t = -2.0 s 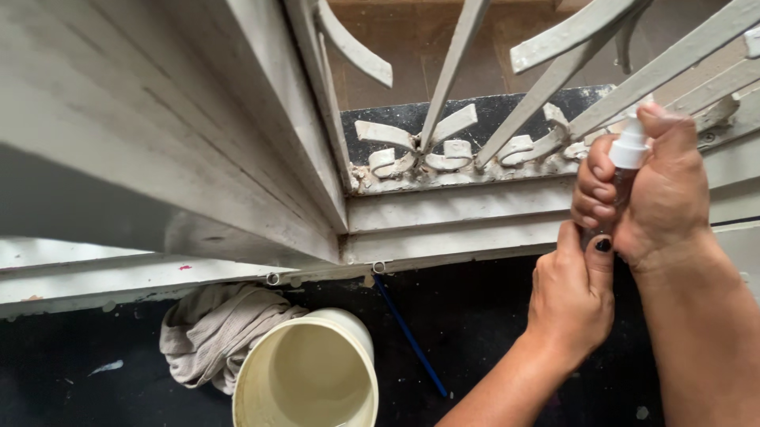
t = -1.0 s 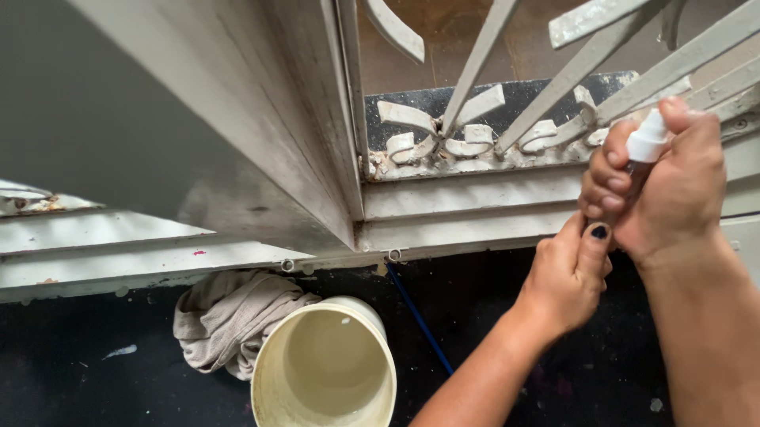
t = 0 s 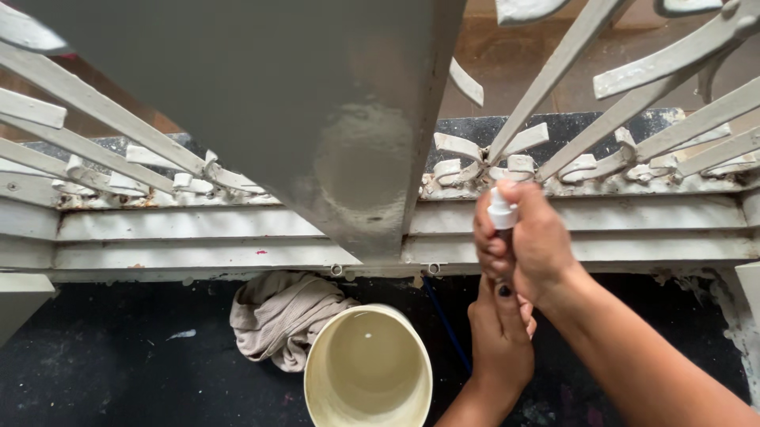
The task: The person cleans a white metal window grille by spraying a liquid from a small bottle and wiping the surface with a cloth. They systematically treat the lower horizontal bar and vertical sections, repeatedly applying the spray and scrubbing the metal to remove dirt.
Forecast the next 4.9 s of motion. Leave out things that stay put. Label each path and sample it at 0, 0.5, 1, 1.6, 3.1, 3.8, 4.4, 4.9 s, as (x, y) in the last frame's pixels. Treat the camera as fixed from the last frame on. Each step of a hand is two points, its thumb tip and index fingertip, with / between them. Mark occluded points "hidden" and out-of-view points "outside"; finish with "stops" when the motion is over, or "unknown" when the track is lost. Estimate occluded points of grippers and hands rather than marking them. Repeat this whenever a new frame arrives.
small clear spray bottle with white nozzle: (505, 249) (461, 247) (535, 292) (492, 253) outside stops
crumpled grey cloth: (283, 317) (283, 317) (283, 317) (283, 317) (520, 240) (426, 200) (421, 212) (420, 199)
left hand: (504, 279)/(523, 271) (459, 280)/(479, 279) (494, 329)/(455, 281) (440, 378)/(437, 330) (503, 306)/(492, 248) (442, 149)/(350, 45) (431, 176)/(270, 169) (416, 179)/(269, 160)
right hand: (507, 181)/(496, 230) (460, 187)/(451, 232) (525, 224)/(509, 273) (506, 154)/(495, 212) (579, 272)/(566, 188) (450, 237)/(462, 177) (452, 241)/(468, 168) (439, 210)/(449, 145)

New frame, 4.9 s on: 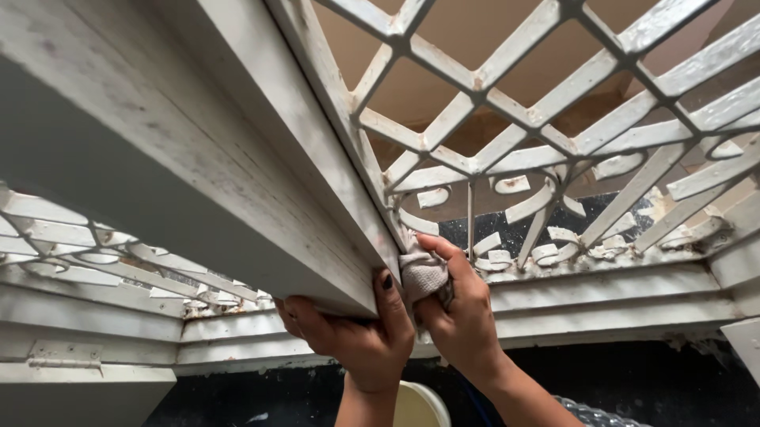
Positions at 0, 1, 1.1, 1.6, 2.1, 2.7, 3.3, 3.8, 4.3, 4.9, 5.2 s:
crumpled grey cloth: (424, 275) (427, 288) (448, 286) (438, 291) (390, 161) (536, 218) (483, 257) (418, 269) (416, 290) (437, 306) (456, 296)
left hand: (383, 282)/(286, 296) (381, 290)/(287, 302) (379, 289)/(284, 300) (381, 290)/(286, 306) (375, 292)/(282, 313) (372, 293)/(277, 315) (371, 291)/(271, 308) (378, 285)/(280, 289) (373, 288)/(274, 297) stops
right hand: (420, 292)/(421, 244) (430, 316)/(418, 262) (450, 314)/(442, 260) (438, 322)/(428, 265) (399, 201)/(379, 122) (502, 262)/(517, 197) (460, 280)/(473, 232) (425, 289)/(408, 231) (425, 330)/(418, 262) (431, 321)/(421, 282) (467, 316)/(456, 266)

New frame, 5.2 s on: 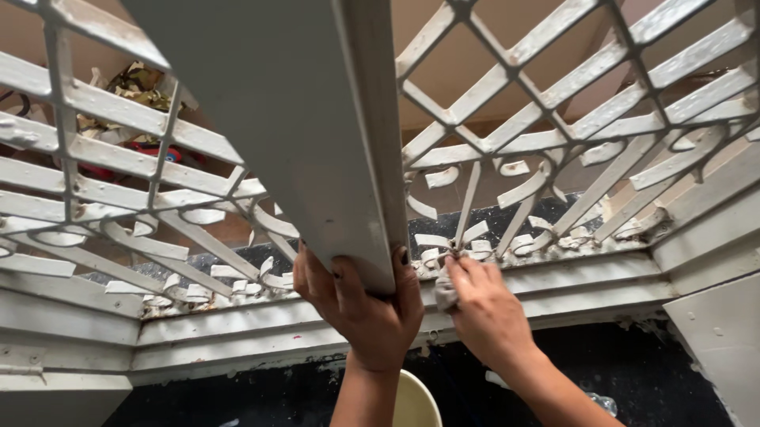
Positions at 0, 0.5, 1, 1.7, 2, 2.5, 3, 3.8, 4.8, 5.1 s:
crumpled grey cloth: (450, 288) (496, 316) (498, 329) (487, 299) (452, 272) (456, 311) (474, 260) (508, 268) (521, 286) (588, 271)
left hand: (401, 257)/(336, 257) (407, 259)/(342, 254) (406, 253)/(346, 254) (404, 258)/(339, 257) (401, 256)/(340, 255) (408, 264)/(347, 261) (405, 266)/(333, 266) (396, 266)/(317, 271) (398, 265)/(328, 265) (397, 267)/(330, 270)
right hand: (465, 302)/(454, 257) (455, 298)/(441, 259) (465, 310)/(450, 273) (493, 303)/(496, 262) (456, 278)/(472, 249) (472, 311)/(467, 264) (484, 284)/(491, 231) (517, 286)/(517, 245) (534, 309)/(516, 276) (600, 282)/(611, 248)

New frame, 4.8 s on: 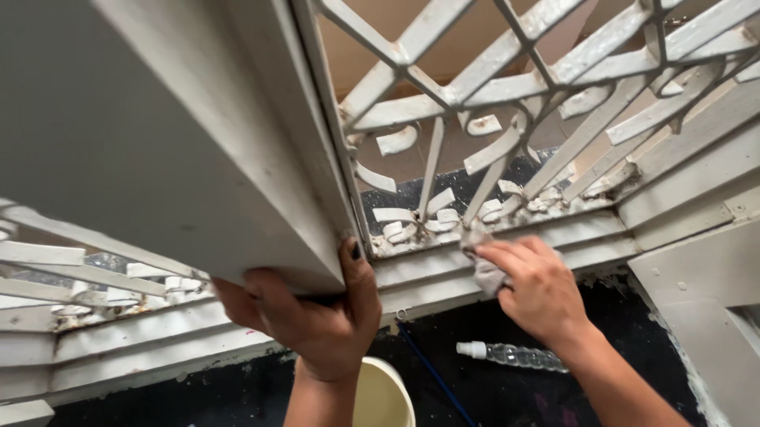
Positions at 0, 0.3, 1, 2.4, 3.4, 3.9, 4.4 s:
small clear spray bottle with white nozzle: (518, 356) (518, 356) (518, 356) (518, 356) (571, 264) (552, 260) (546, 258)
crumpled grey cloth: (488, 263) (570, 247) (506, 247) (581, 286) (562, 305) stops
left hand: (348, 255)/(245, 270) (347, 258)/(248, 276) (395, 279)/(367, 269) (477, 248)/(478, 213) stops
right hand: (502, 282)/(481, 250) (569, 250)/(579, 213) (498, 264)/(500, 220) (578, 312)/(583, 262) (560, 242)/(568, 208) (535, 219)/(548, 204) (524, 226)/(538, 202)

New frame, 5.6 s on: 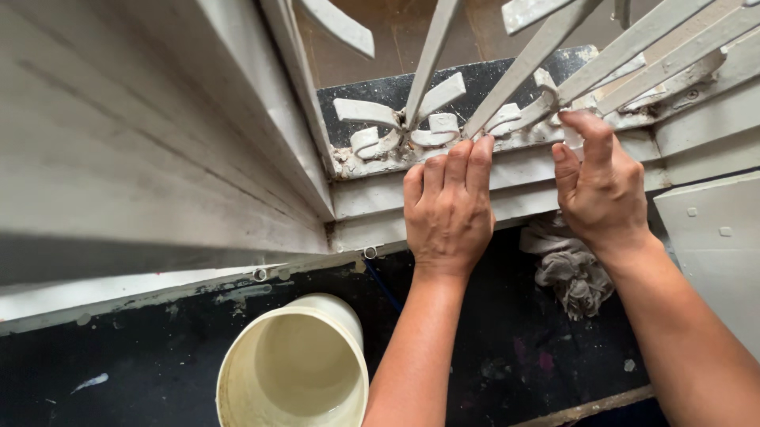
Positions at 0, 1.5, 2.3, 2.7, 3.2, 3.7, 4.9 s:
small clear spray bottle with white nozzle: (587, 172) (584, 176) (634, 204) (624, 191) (624, 172) (631, 220) (598, 178)
right hand: (558, 145)/(576, 121) (547, 142)/(570, 122) (657, 135)/(669, 129) (616, 121)/(634, 114) (598, 119)/(619, 105) (643, 169)/(674, 136) (560, 146)/(579, 117)

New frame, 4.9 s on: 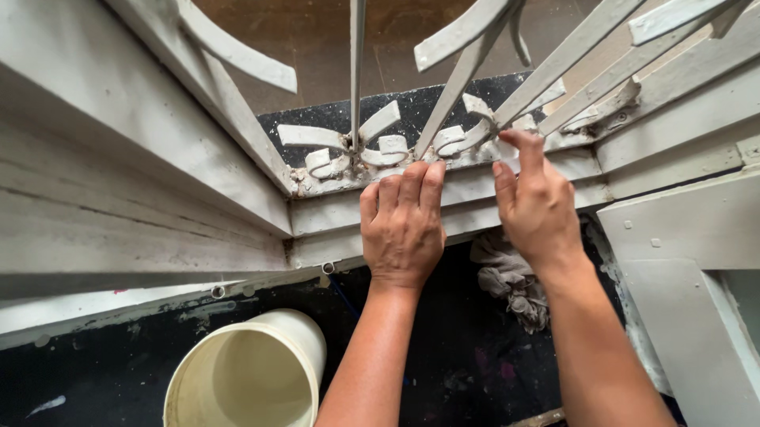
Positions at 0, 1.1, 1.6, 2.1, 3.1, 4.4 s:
small clear spray bottle with white nozzle: (528, 190) (528, 186) (543, 203) (541, 189) (522, 206) (504, 202)
left hand: (419, 198)/(436, 161) (417, 196)/(429, 161) (406, 202)/(416, 162) (404, 208)/(409, 173) (386, 216)/(386, 184) (384, 217)/(383, 187)
right hand: (496, 160)/(511, 133) (488, 156)/(494, 136) (524, 181)/(544, 142) (467, 154)/(485, 161) (428, 188)/(471, 188) (419, 168)/(451, 178)

